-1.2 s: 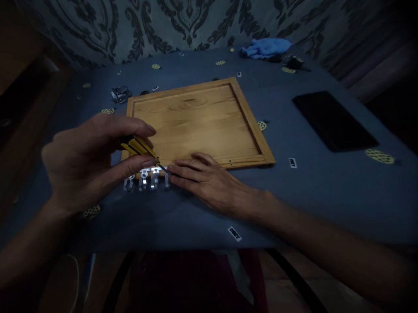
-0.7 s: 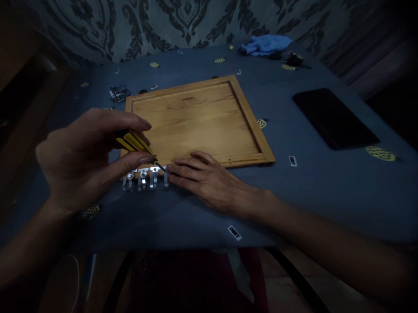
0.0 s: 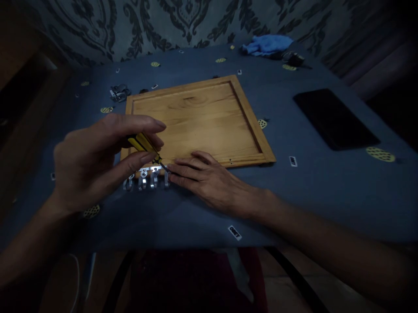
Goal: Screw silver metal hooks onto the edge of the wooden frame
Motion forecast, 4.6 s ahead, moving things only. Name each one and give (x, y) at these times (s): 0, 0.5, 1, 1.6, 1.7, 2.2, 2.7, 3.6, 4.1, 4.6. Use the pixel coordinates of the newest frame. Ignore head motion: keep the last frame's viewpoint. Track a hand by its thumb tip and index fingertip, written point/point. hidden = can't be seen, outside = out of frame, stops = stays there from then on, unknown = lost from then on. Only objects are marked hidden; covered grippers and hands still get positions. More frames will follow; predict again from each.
yellow and black screwdriver: (145, 146) (142, 145) (129, 138) (139, 144) (139, 145) (141, 145) (143, 145) (141, 143) (139, 142) (143, 146)
left hand: (154, 154)/(171, 124) (154, 152)/(177, 119) (144, 141)/(158, 102) (150, 149)/(170, 119) (150, 149)/(171, 121) (151, 153)/(162, 125) (155, 153)/(174, 117) unknown

